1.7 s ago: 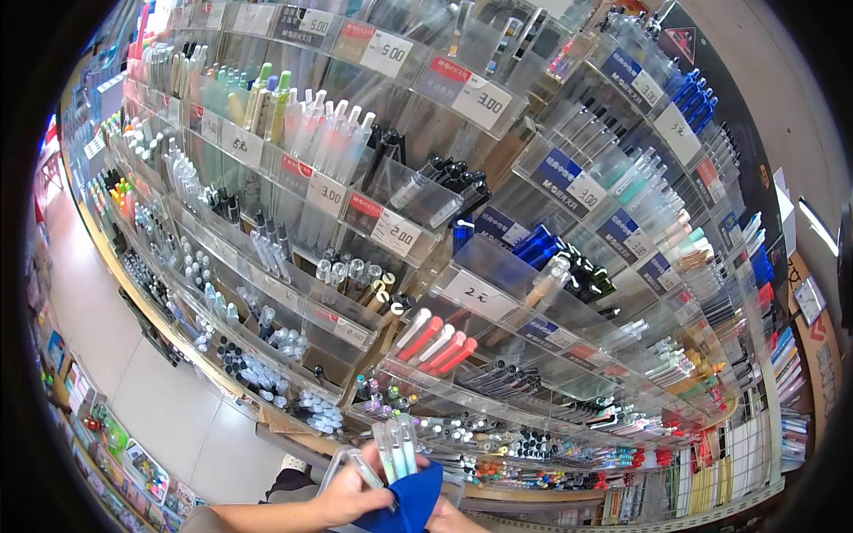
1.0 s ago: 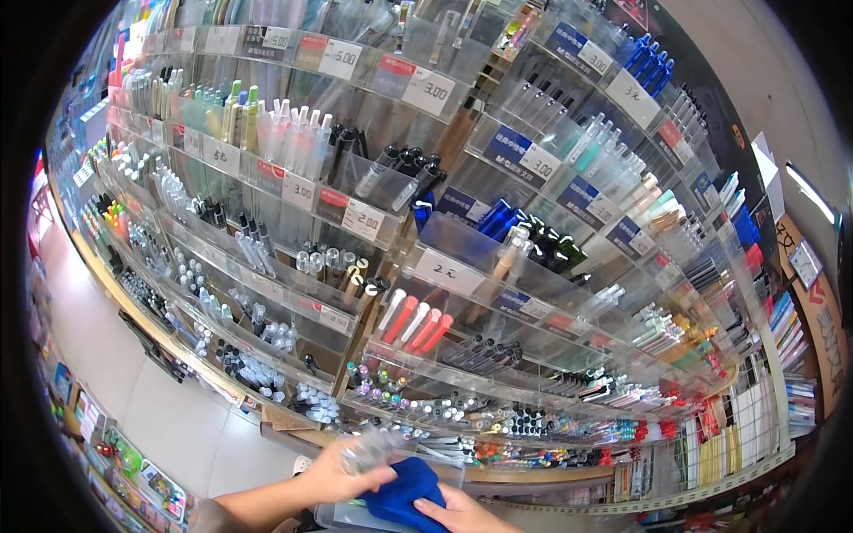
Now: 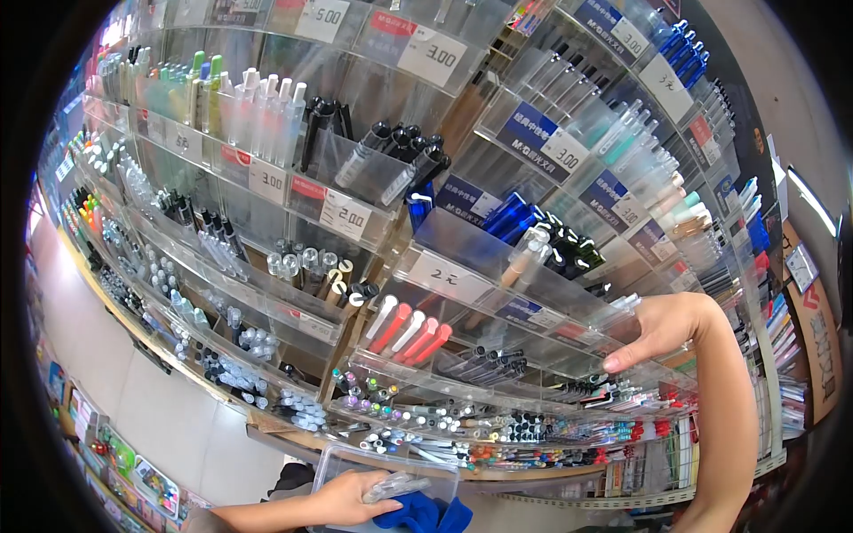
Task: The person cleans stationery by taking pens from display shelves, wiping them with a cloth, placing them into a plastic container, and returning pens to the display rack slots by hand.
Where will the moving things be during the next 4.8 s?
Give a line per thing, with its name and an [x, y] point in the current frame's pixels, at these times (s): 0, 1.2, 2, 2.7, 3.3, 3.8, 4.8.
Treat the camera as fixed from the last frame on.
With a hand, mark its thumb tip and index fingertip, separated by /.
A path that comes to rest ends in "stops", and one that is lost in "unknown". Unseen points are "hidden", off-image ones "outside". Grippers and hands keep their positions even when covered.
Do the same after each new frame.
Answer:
right hand: [604, 371]/[603, 349] [611, 369]/[607, 341] [635, 292]/[611, 320] [614, 336]/[596, 340] [616, 345]/[594, 344] [607, 348]/[589, 344] [607, 344]/[585, 340]

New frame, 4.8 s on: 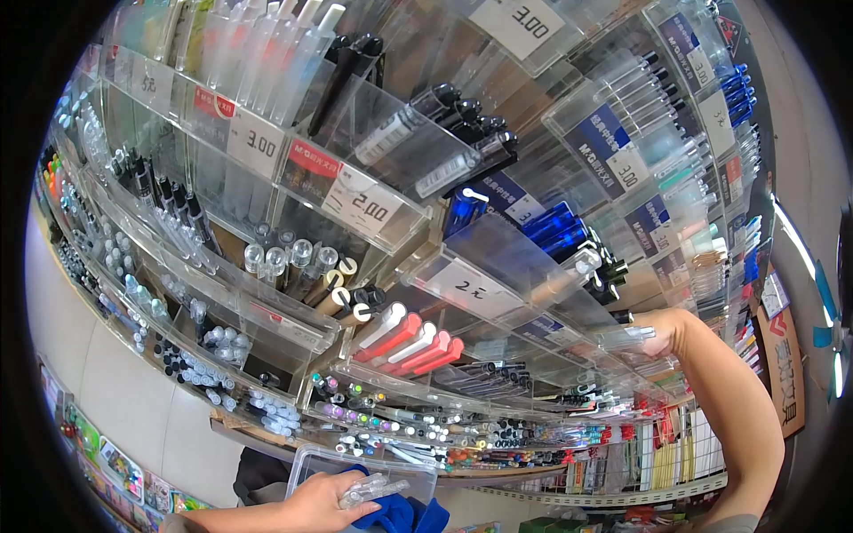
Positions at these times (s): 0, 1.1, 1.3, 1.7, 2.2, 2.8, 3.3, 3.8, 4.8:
bunch of pastel translucent pens: [369, 492] [371, 492] [370, 490] [369, 488] [367, 485] [366, 485] [358, 485] [360, 484] [352, 483]
small flat black piece: hidden hidden hidden [646, 334] [662, 350] [671, 345] [680, 424] outside [672, 470]
right hand: [602, 358]/[579, 351] [606, 357]/[587, 354] [616, 349]/[595, 344] [646, 340]/[625, 337] [650, 368]/[639, 351] [652, 360]/[656, 343] [659, 438]/[667, 423] outside [671, 469]/[678, 465]

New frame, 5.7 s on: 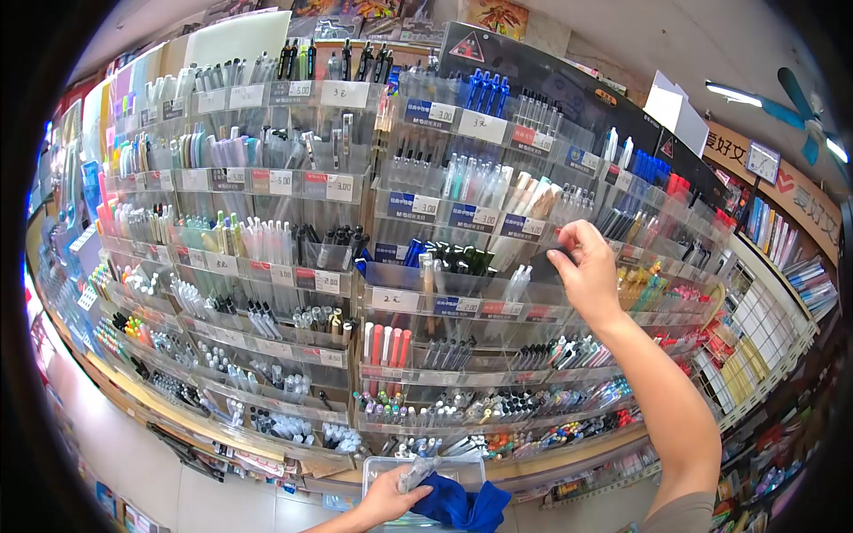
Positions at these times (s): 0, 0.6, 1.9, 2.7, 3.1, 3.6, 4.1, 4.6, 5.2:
bunch of pastel translucent pens: [414, 476] [414, 478] [414, 476] [415, 476] [411, 476] [404, 470] [367, 458] [392, 476] [402, 472]
blue cloth: [460, 502] [460, 502] [460, 502] [460, 502] [460, 502] [460, 502] [431, 491] [462, 473] [442, 486]
left hand: [427, 489]/[425, 470] [430, 490]/[424, 475] [430, 488]/[427, 469] [430, 488]/[427, 470] [428, 487]/[424, 471] [428, 484]/[423, 478] [402, 468]/[395, 458] [407, 472]/[411, 464] [423, 477]/[421, 475]
right hand: [553, 256]/[563, 246] [555, 283]/[562, 268] [532, 283]/[532, 292] [508, 255]/[504, 299] [528, 242]/[536, 297] [453, 486]/[447, 455] [443, 481]/[466, 484] [484, 458]/[475, 445] [451, 484]/[451, 472]

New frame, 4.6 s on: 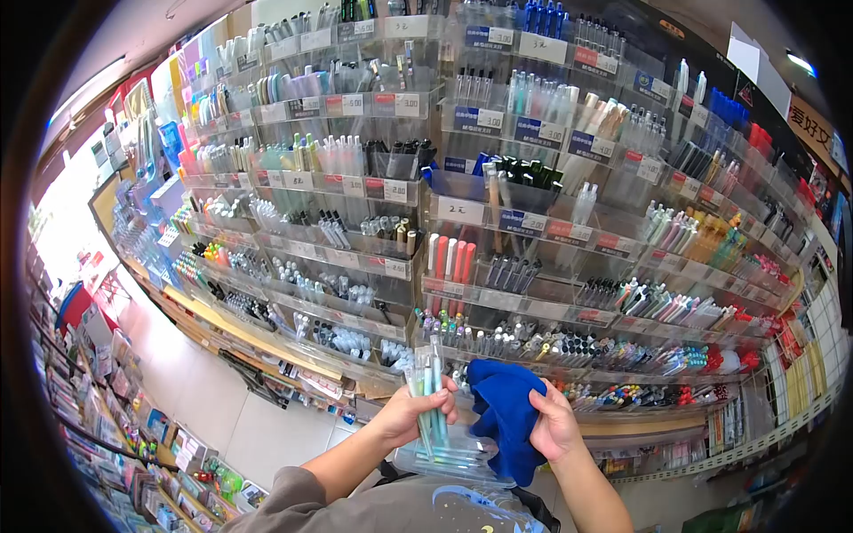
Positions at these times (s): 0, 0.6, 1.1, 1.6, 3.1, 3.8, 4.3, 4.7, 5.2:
bunch of pastel translucent pens: [431, 396] [442, 395] [519, 430] [456, 416] [452, 418] [467, 408] [476, 421] [466, 394] [460, 404]
blue cloth: [508, 413] [486, 425] [479, 408] [507, 396] [492, 400] [492, 391] [518, 368] [479, 404] [478, 423]
left hand: [446, 394]/[454, 388] [462, 404]/[462, 403] [511, 448]/[518, 440] [469, 427]/[476, 429] [474, 434]/[469, 437] [479, 440]/[468, 448] [481, 452]/[469, 461] [479, 441]/[471, 451] [418, 393]/[429, 387]
right hand: [528, 394]/[523, 380] [490, 420]/[494, 407] [474, 422]/[467, 419] [464, 399]/[464, 383] [467, 407]/[462, 382] [471, 396]/[468, 387] [510, 360]/[507, 356] [461, 406]/[459, 407] [457, 427]/[452, 425]

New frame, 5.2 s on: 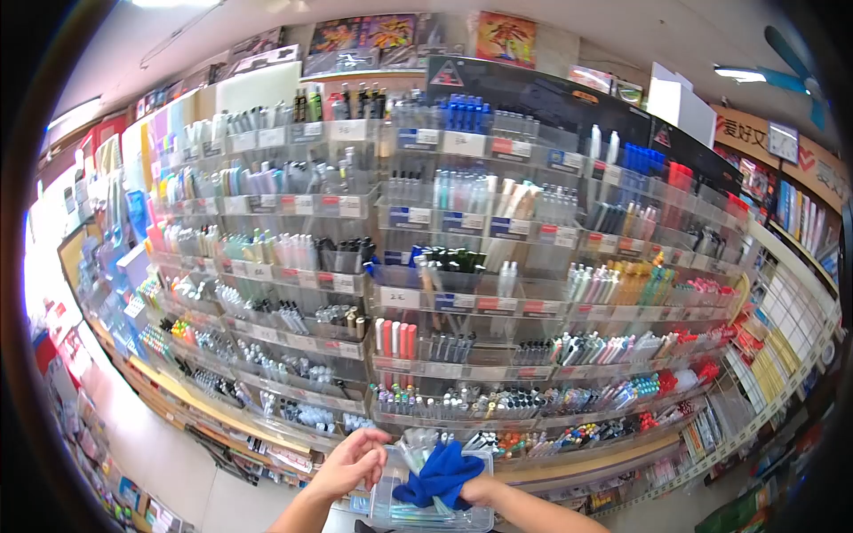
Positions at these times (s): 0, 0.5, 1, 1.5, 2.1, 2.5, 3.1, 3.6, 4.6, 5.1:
bunch of pastel translucent pens: [421, 461] [388, 473] [401, 474] [407, 463] [406, 454] [421, 462] [413, 463] [405, 457] [411, 498] [414, 515]
blue cloth: [441, 477] [425, 499] [427, 487] [427, 485] [426, 486] [437, 491] [438, 499] [452, 468] [441, 464] [420, 471]
left hand: [382, 455]/[391, 449] [388, 443]/[383, 440] [404, 443]/[399, 443] [408, 439]/[410, 431] [417, 449]/[430, 441] [428, 467]/[448, 440] [425, 456]/[433, 446] [421, 464]/[421, 453] [439, 488]/[448, 468] [443, 483]/[455, 480]
right hand: [421, 481]/[417, 480] [412, 506]/[405, 502] [416, 483]/[411, 482] [415, 479]/[409, 467] [413, 480]/[409, 456] [426, 483]/[421, 460] [423, 496]/[422, 471] [441, 479]/[436, 446] [427, 459]/[421, 453] [420, 473]/[413, 455]

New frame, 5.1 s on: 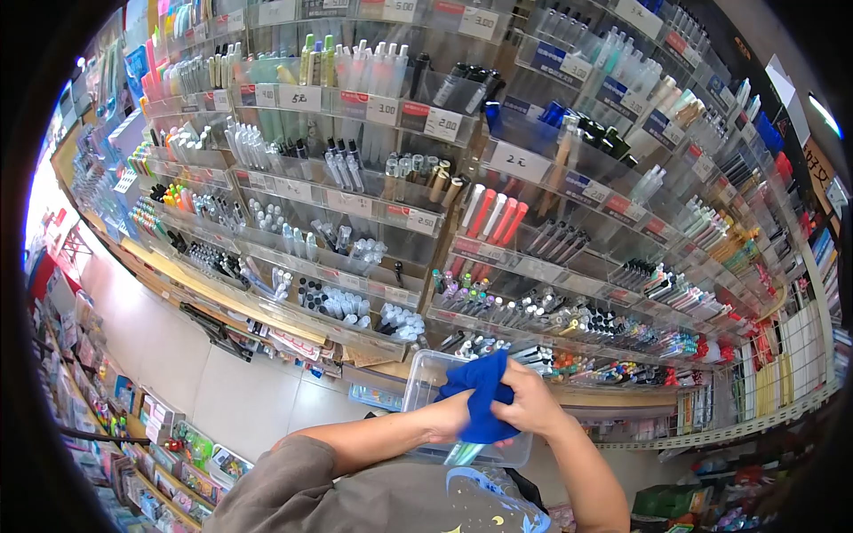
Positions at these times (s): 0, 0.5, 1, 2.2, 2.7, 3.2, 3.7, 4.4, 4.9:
bunch of pastel translucent pens: [464, 450] [495, 423] [494, 415] [494, 413] [497, 410] [492, 411] [469, 386] stops
blue cloth: [481, 396] [515, 368] [507, 370] [525, 364] [547, 346] [532, 351] [497, 380] [713, 252] [670, 282]
left hand: [508, 415]/[515, 410] [512, 435]/[514, 426] [510, 420]/[508, 426] [503, 432]/[510, 431] [503, 428]/[507, 427] [498, 429]/[501, 427] [485, 398]/[489, 383] unknown
right hand: [481, 399]/[475, 375] [528, 352]/[520, 353] [508, 384]/[505, 366] [539, 343]/[525, 343] [551, 338]/[546, 333] [542, 345]/[539, 340] [494, 408]/[493, 392] [731, 217]/[741, 178] [684, 228]/[693, 211]

